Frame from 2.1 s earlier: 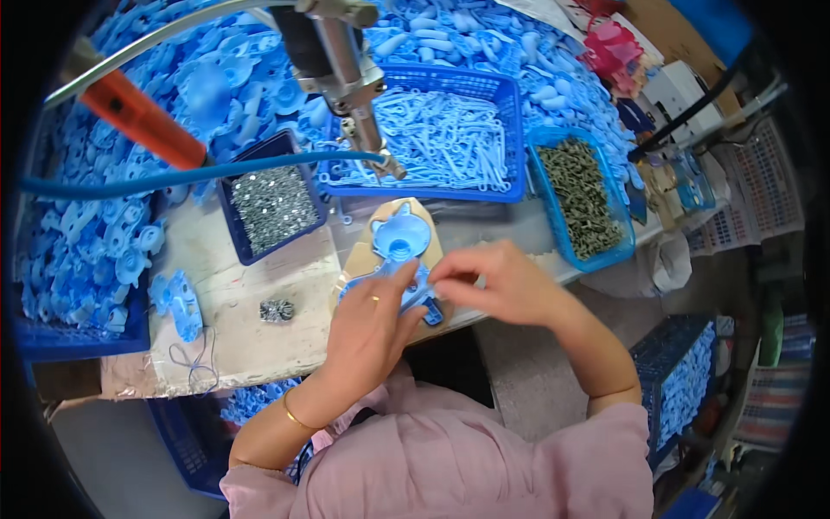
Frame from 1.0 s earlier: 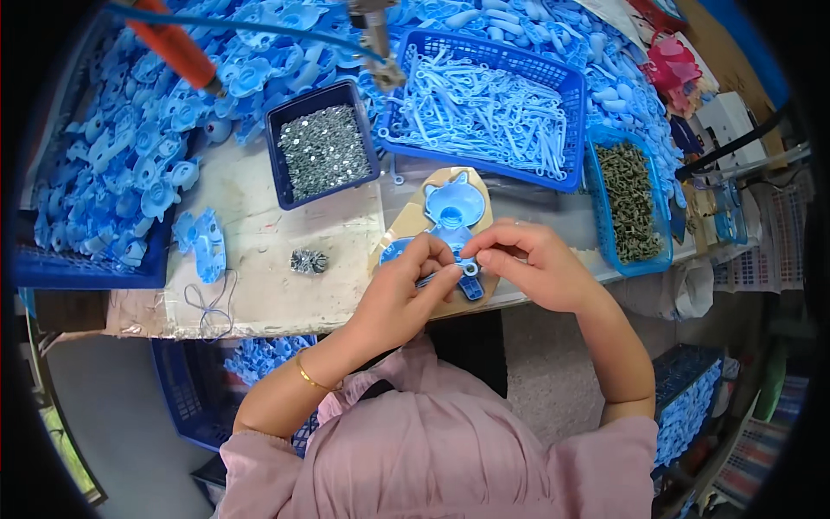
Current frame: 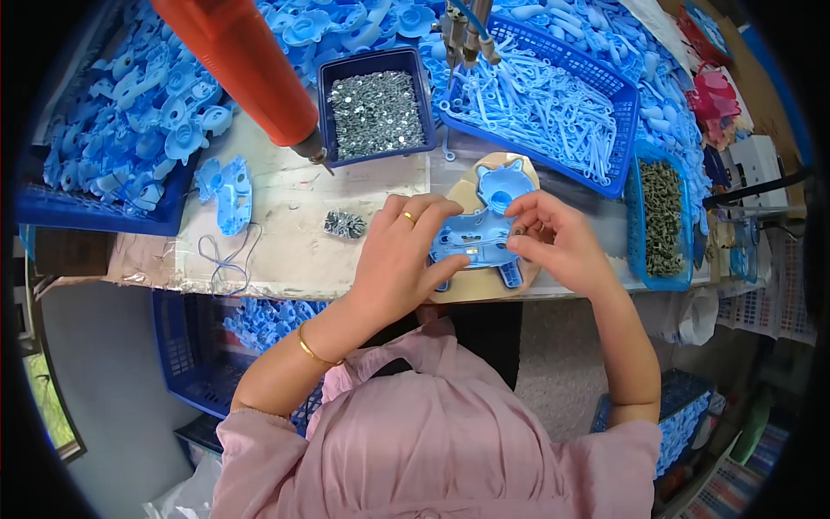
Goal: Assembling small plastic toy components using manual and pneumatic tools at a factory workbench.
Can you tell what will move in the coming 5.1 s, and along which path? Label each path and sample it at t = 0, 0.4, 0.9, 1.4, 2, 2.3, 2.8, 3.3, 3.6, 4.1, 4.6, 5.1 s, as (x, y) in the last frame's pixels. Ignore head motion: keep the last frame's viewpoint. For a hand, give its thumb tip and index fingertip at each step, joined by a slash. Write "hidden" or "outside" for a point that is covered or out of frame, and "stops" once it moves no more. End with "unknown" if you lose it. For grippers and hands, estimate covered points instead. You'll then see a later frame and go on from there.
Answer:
orange electric screwdriver: (240, 62) (240, 62) (240, 62) (308, 14) (452, 17) (495, 16) (535, 48) (518, 116) (518, 137) (485, 108) (233, 47) (233, 47)
black pneumatic screwdriver: (467, 19) (467, 19) (467, 19) (467, 19) (467, 19) (467, 19) (467, 19) (467, 19) (467, 19) (524, 26) (596, 45) (677, 84)
small brass-colored spring: (515, 234) (507, 233) (502, 238) (497, 243) (497, 243) (497, 243) hidden hidden hidden hidden hidden hidden
left hand: (460, 257)/(457, 210) (453, 247)/(451, 226) (451, 242)/(446, 238) (392, 194)/(385, 183) (376, 136)/(365, 134) (407, 171)/(403, 160) (449, 228)/(441, 213) (465, 271)/(453, 203) (463, 271)/(451, 207) (460, 267)/(447, 203) (462, 280)/(465, 238) (484, 275)/(487, 253)
right hand: (510, 245)/(510, 219) (507, 240)/(509, 220) (507, 241)/(504, 228) (245, 53)/outside (380, 97)/(376, 52) (405, 87)/(397, 43) (418, 118)/(413, 74) (442, 167)/(439, 132) (439, 181)/(442, 160) (411, 169)/(418, 133) unknown

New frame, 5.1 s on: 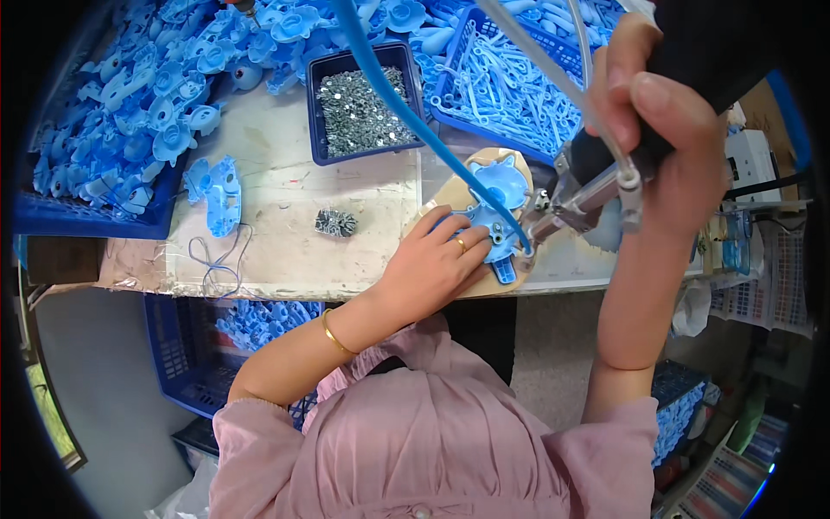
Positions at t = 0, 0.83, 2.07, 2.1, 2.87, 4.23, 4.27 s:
black pneumatic screwdriver: (674, 84) outside outside stops
blue cat-shaped toy shell: (490, 221) (475, 287) hidden hidden hidden hidden hidden
small blue toy leg: hidden hidden (541, 262) (536, 270) (485, 268) (440, 254) (441, 257)
small blue toy leg: (504, 270) (456, 353) hidden hidden hidden hidden hidden
left hand: (481, 270)/(484, 248) (428, 327)/(433, 309) (529, 286)/(546, 236) (527, 289)/(544, 243) (490, 287)/(492, 262) (423, 289)/(433, 265) (417, 289)/(427, 266)

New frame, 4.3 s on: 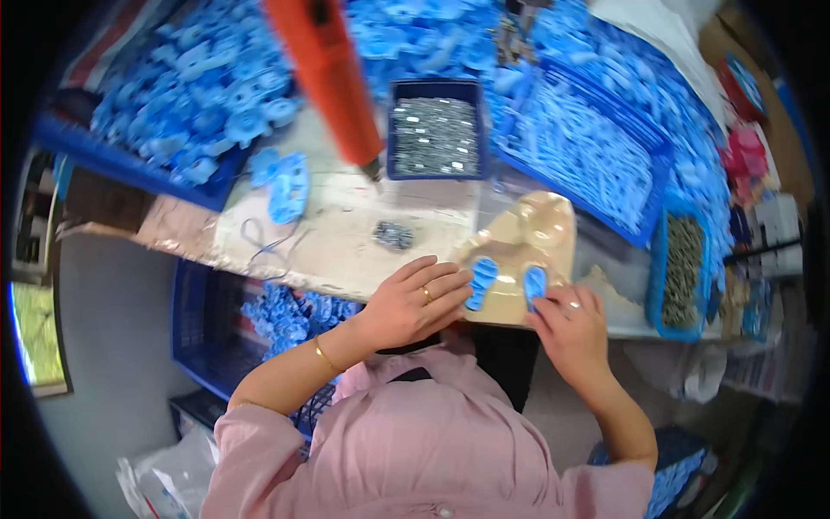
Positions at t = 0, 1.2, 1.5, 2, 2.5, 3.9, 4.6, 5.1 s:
blue cat-shaped toy shell: (284, 183) (524, 253) (526, 252) (531, 245) (521, 256) stops
thin blue plastic link rod: hidden hidden hidden hidden (609, 175) (544, 272) (552, 296) (539, 291)
small brass-colored spring: hidden hidden hidden hidden hidden (686, 267) (573, 291) (558, 292)
left hand: (454, 307)/(467, 287) (479, 303)/(494, 284) (477, 300)/(488, 244) (489, 292)/(506, 244) (488, 291)/(501, 255) (533, 273)/(537, 280) (547, 299)/(539, 289) (533, 309)/(533, 292)
right hand: (536, 319)/(538, 303) (513, 307)/(511, 287) (523, 300)/(510, 282) (524, 292)/(512, 278) (609, 178)/(615, 176) (689, 259)/(684, 261) (572, 293)/(563, 286) (549, 307)/(545, 296)

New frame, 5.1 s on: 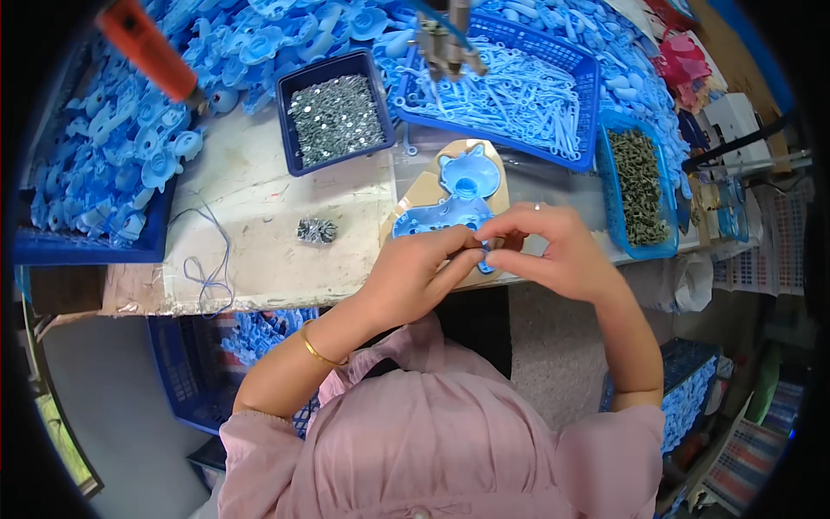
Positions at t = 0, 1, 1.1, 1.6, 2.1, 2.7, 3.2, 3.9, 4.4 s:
orange electric screwdriver: (149, 52) (149, 52) (149, 52) (147, 46) (337, 10) (403, 28) (447, 34) (460, 32) (449, 102)
thin blue plastic link rod: (477, 247) (447, 232) (448, 231) (438, 231) (427, 231) (427, 231) hidden hidden hidden
small brass-colored spring: (489, 244) (472, 226) (470, 226) (461, 227) (451, 229) (451, 229) hidden hidden hidden
left hand: (478, 267)/(475, 249) (428, 239)/(423, 222) (428, 237)/(420, 229) (428, 223)/(421, 204) (348, 136)/(339, 131) (349, 141)/(330, 141) (418, 217)/(399, 209) (422, 228)/(405, 216) (439, 260)/(416, 198)
right hand: (495, 261)/(487, 251) (477, 232)/(477, 221) (478, 218)/(478, 207) (120, 67)/outside (270, 73)/(283, 43) (341, 92)/(347, 61) (353, 97)/(357, 57) (364, 106)/(351, 64) (394, 152)/(389, 127)

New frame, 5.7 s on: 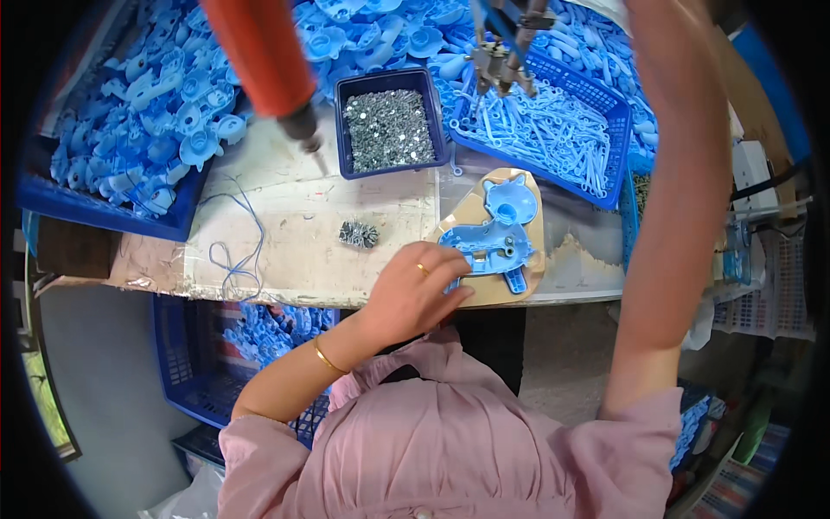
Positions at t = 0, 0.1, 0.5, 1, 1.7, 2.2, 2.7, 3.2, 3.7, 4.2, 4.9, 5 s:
black pneumatic screwdriver: (503, 23) (487, 21) (649, 88) (659, 131) outside stops
blue cat-shaped toy shell: (493, 239) (493, 239) (493, 239) (493, 239) (312, 354) hidden hidden hidden hidden hidden hidden hidden
small blue toy leg: hidden hidden hidden hidden hidden hidden (559, 251) (512, 256) (478, 248) (461, 257) (448, 269) (448, 269)
small blue toy leg: hidden hidden hidden hidden hidden hidden hidden hidden hidden (559, 195) (508, 267) (507, 265)
left hand: (464, 290)/(464, 264) (467, 292)/(473, 274) (487, 283)/(493, 264) (490, 278)/(491, 265) (290, 385)/(283, 366) (429, 328)/(440, 295) (527, 283)/(549, 251) (484, 279)/(493, 257) (453, 270)/(463, 247) (449, 297)/(464, 276) (341, 234)/(342, 217) (271, 192)/(270, 168)
right hand: outside outside (628, 95)/(591, 88) (582, 139)/(601, 100) (649, 92)/(646, 83) (647, 125)/(646, 117) (596, 165)/(582, 167) (556, 43)/(547, 23) (579, 50)/(572, 59) (574, 194)/(565, 181) (519, 297)/(512, 275) (523, 292)/(516, 275)

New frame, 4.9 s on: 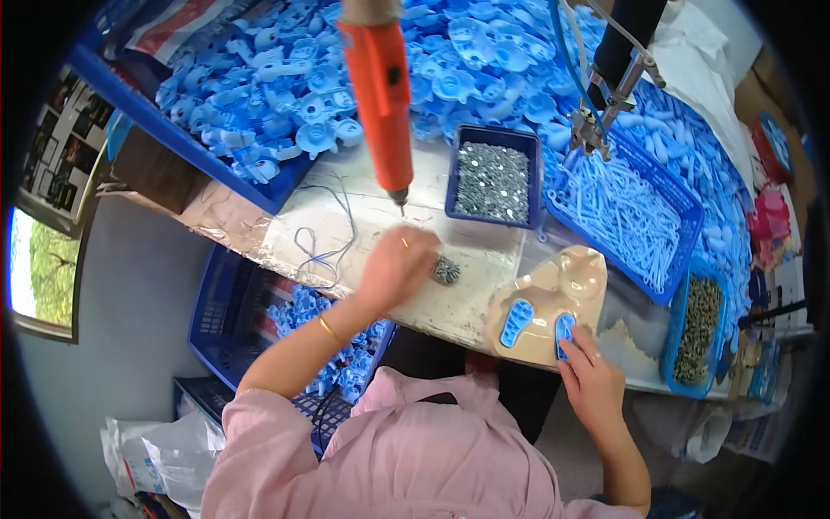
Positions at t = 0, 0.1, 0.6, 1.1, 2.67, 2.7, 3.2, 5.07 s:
blue cat-shaped toy shell: hidden hidden (357, 150) (568, 329) (565, 301) stops
thin blue plastic link rod: hidden hidden hidden hidden (607, 309) (596, 325) (567, 351) (549, 314)
left hand: (428, 259)/(435, 244) (373, 198)/(379, 176) (324, 183)/(327, 179) (487, 343)/(504, 276) (544, 349)/(576, 314) (550, 351)/(583, 316) (551, 353)/(566, 345) (529, 323)/(542, 287)
right hand: (565, 364)/(565, 344) (571, 361)/(570, 344) (553, 353)/(553, 333) (563, 375)/(559, 353) (618, 318)/(620, 311) (608, 335)/(609, 325) (689, 318)/(693, 323) (572, 322)/(579, 307)

